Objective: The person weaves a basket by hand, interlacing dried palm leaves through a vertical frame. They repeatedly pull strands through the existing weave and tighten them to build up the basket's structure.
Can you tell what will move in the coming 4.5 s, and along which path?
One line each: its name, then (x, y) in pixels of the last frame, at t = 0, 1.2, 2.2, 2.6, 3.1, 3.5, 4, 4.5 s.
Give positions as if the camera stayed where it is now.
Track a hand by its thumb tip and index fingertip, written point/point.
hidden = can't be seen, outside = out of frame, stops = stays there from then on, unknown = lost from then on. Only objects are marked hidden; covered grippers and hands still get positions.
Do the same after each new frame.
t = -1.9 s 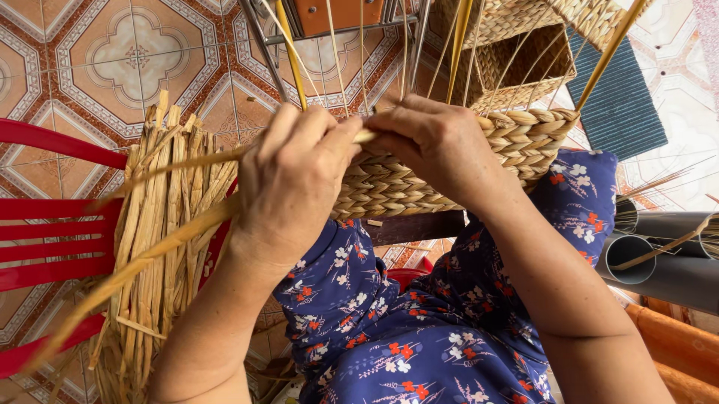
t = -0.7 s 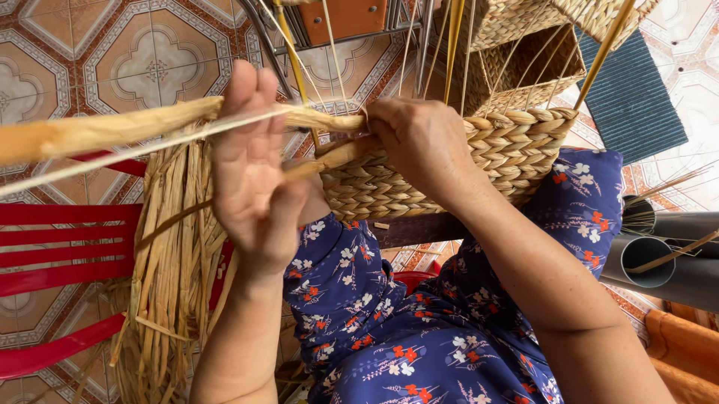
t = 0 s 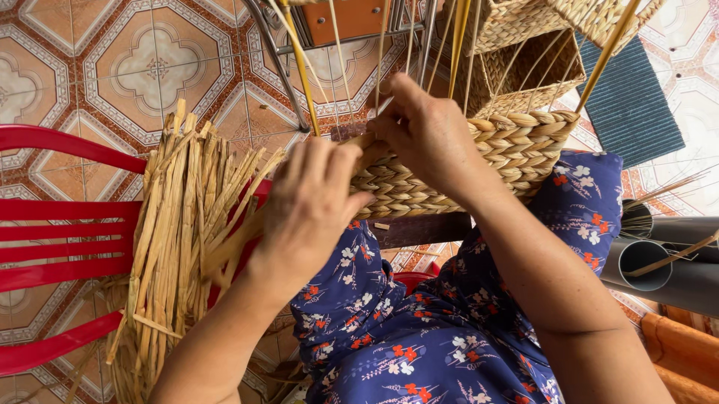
long dried palm leaf strand: (264, 215) (254, 76) (323, 157) (317, 164) (309, 173) (303, 179) (246, 207) (252, 196)
shorter dried palm leaf strand: (326, 157) (219, 212) (314, 188) (196, 207) (245, 128) (116, 79) (299, 162) (308, 154)
left hand: (356, 182)/(345, 155) (348, 130)/(344, 142) (339, 181)/(312, 154) (314, 167)/(305, 150) (347, 132)/(347, 108) (181, 129)/(237, 98) (298, 166)/(288, 152) (316, 172)/(297, 160)
right hand: (375, 118)/(386, 103) (368, 123)/(370, 112) (359, 116)/(367, 106) (341, 164)/(337, 129) (359, 126)/(358, 108) (347, 120)/(349, 117) (338, 131)/(347, 123) (336, 152)/(336, 132)

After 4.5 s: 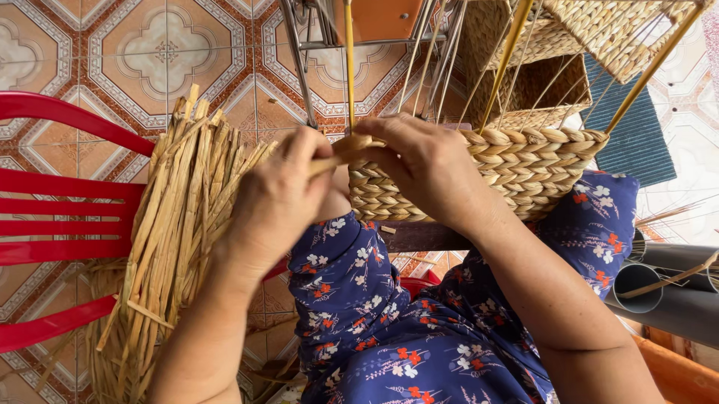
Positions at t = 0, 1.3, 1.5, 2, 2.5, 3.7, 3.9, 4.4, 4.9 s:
woven basket with yellow frame: (474, 171) (458, 168) (457, 169) (455, 167) (463, 167) (461, 168) (458, 166) (456, 168) (456, 174)
long dried palm leaf strand: (275, 185) (257, 120) (212, 109) (201, 140) (251, 58) (526, 137) (540, 126) (532, 123) (516, 166)
shorter dried palm leaf strand: (348, 146) (311, 232) (311, 232) (204, 201) (209, 205) (256, 190) (266, 208) (370, 207) (368, 229)
left hand: (338, 168)/(322, 153) (258, 119)/(249, 109) (262, 164)/(260, 163) (346, 166)/(336, 158) (343, 125)/(338, 112) (354, 125)/(345, 118) (356, 127)/(343, 118) (377, 136)/(380, 106) (351, 142)/(367, 115)
right hand: (365, 149)/(366, 128) (359, 102)/(349, 84) (321, 119)/(310, 104) (307, 93)/(319, 94) (305, 124)/(307, 113) (529, 152)/(533, 152) (588, 163)/(568, 153) (433, 128)/(439, 109) (441, 161)/(457, 153)

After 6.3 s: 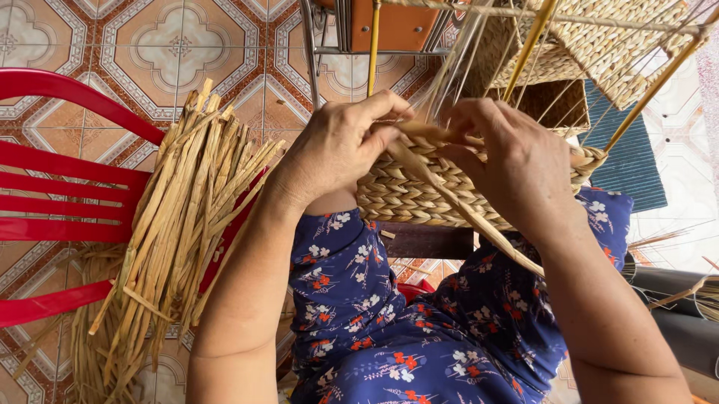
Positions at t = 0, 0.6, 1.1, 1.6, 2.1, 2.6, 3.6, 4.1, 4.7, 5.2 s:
long dried palm leaf strand: (466, 211) (520, 236) (497, 218) (574, 166) (502, 233) (595, 73) (558, 167) (567, 215) (497, 184) (522, 179)
shorter dried palm leaf strand: (449, 135) (479, 150) (479, 150) (494, 161) (508, 171) (471, 200) (510, 151) (450, 59) (458, 136) (472, 136)
left hand: (395, 124)/(401, 120) (335, 57)/(337, 55) (309, 111)/(314, 105) (410, 136)/(410, 126) (388, 120)/(388, 110) (411, 122)/(411, 121) (413, 138)/(412, 120) (403, 111)/(403, 105) (408, 101)/(415, 100) (418, 130)/(426, 103)
right hand: (442, 148)/(458, 123) (282, 380)/(269, 347) (411, 184)/(435, 158) (481, 142)/(479, 130) (429, 95)/(428, 89) (512, 139)/(513, 91) (481, 161)/(474, 148) (437, 128)/(438, 120) (477, 143)/(485, 127) (472, 178)/(480, 168)

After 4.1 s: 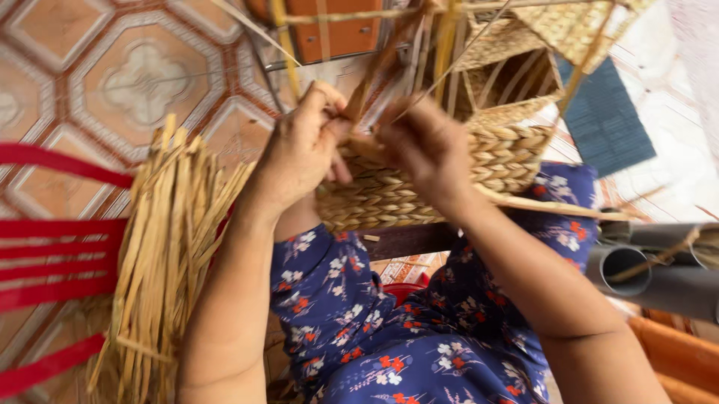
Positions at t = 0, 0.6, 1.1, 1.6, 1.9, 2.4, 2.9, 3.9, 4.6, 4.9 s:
woven basket with yellow frame: (433, 174) (415, 172) (430, 173) (423, 172) (421, 171) (424, 173) (428, 174) (421, 173) stops
long dried palm leaf strand: (517, 202) (447, 180) (468, 172) (516, 75) (454, 41) (549, 72) (520, 163) (516, 166) (527, 161) (529, 177)
shorter dried palm leaf strand: (382, 62) (407, 135) (421, 134) (392, 143) (399, 144) (427, 191) (426, 185) (428, 179) (382, 90) (435, 118)
left hand: (348, 120)/(347, 114) (349, 111)/(357, 108) (364, 137)/(367, 109) (364, 123)/(356, 116) (363, 122)/(364, 114) (387, 125)/(390, 124) (360, 119)/(354, 109) (376, 120)/(388, 110) (377, 119)/(378, 116) (402, 122)/(400, 118)
right hand: (382, 132)/(379, 125) (429, 139)/(434, 121) (425, 176)/(432, 165) (392, 128)/(401, 112) (400, 99)/(398, 90) (443, 131)/(444, 91) (448, 153)/(470, 138) (454, 145)/(466, 134) (407, 124)/(409, 117) (426, 132)/(437, 114)

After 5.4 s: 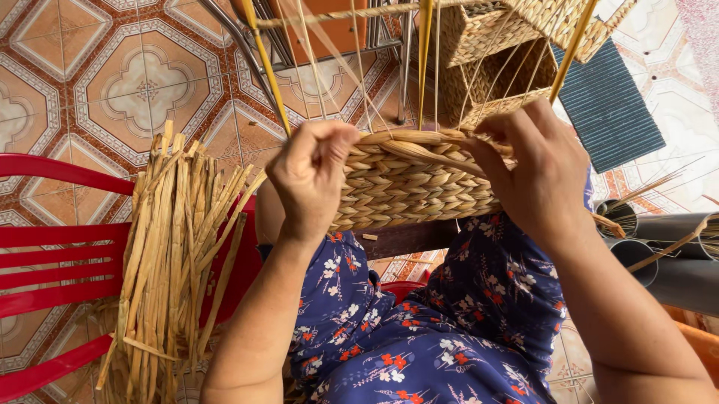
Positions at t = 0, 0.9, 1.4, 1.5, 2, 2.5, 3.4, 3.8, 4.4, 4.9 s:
long dried palm leaf strand: (500, 182) (406, 32) (374, 142) (386, 122) (534, 146) (568, 154) (552, 241) (514, 172) (519, 184) (519, 184)
shorter dried palm leaf strand: (433, 137) (429, 143) (457, 159) (457, 158) (451, 157) (461, 147) (478, 173) (455, 131) hidden hidden
left hand: (365, 129)/(362, 122) (396, 115)/(390, 108) (403, 118)/(412, 106) (396, 114)/(406, 106) (410, 123)/(400, 116) (416, 154)/(431, 127) (439, 112)/(446, 108) (432, 70)/(439, 67) (107, 122)/(111, 127) (206, 238)/(196, 239)
right hand: (458, 154)/(478, 142) (438, 107)/(428, 84) (448, 80)/(442, 70) (447, 87)/(444, 75) (514, 136)/(525, 139) (493, 177)/(483, 147) (479, 118)/(487, 95) (473, 137)/(494, 140) (502, 161)/(511, 161) (539, 166)/(538, 176)

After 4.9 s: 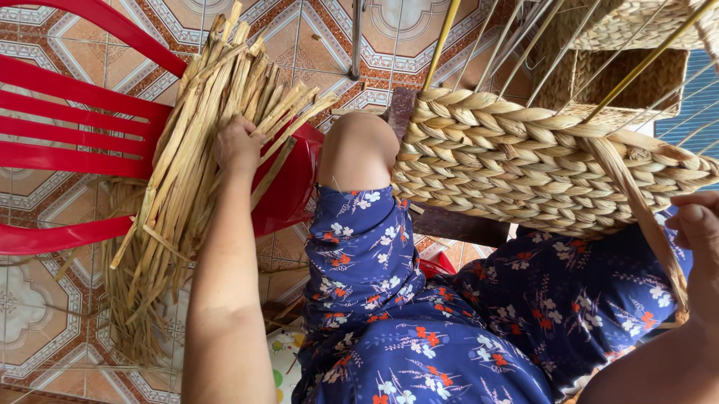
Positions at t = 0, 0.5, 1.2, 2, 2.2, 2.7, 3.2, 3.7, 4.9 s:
woven basket with yellow frame: (539, 166) (539, 166) (517, 153) (509, 156) (506, 156) (497, 152) (502, 150) (507, 152) (493, 160)
long dried palm leaf strand: (640, 208) (640, 208) (607, 216) (576, 220) (562, 237) (561, 205) (675, 44) (716, 155) (692, 196)
pale wide dried palm leaf strand: (249, 107) (364, 40) (539, 115) outside outside outside outside outside outside
left hand: (263, 136)/(253, 132) (332, 66)/(330, 48) (615, 133)/(639, 111) (593, 146)/(612, 139) (605, 153)/(625, 139) (631, 117)/(640, 110) (631, 118)/(632, 106) (632, 126)/(630, 119) (659, 153)/(665, 144)
right hand: (691, 206)/(677, 215) (554, 203)/(581, 135) outside (641, 153)/(658, 119) (610, 135)/(637, 120) (636, 207)/(655, 198) (683, 115)/(699, 98) outside (682, 163)/(708, 158)

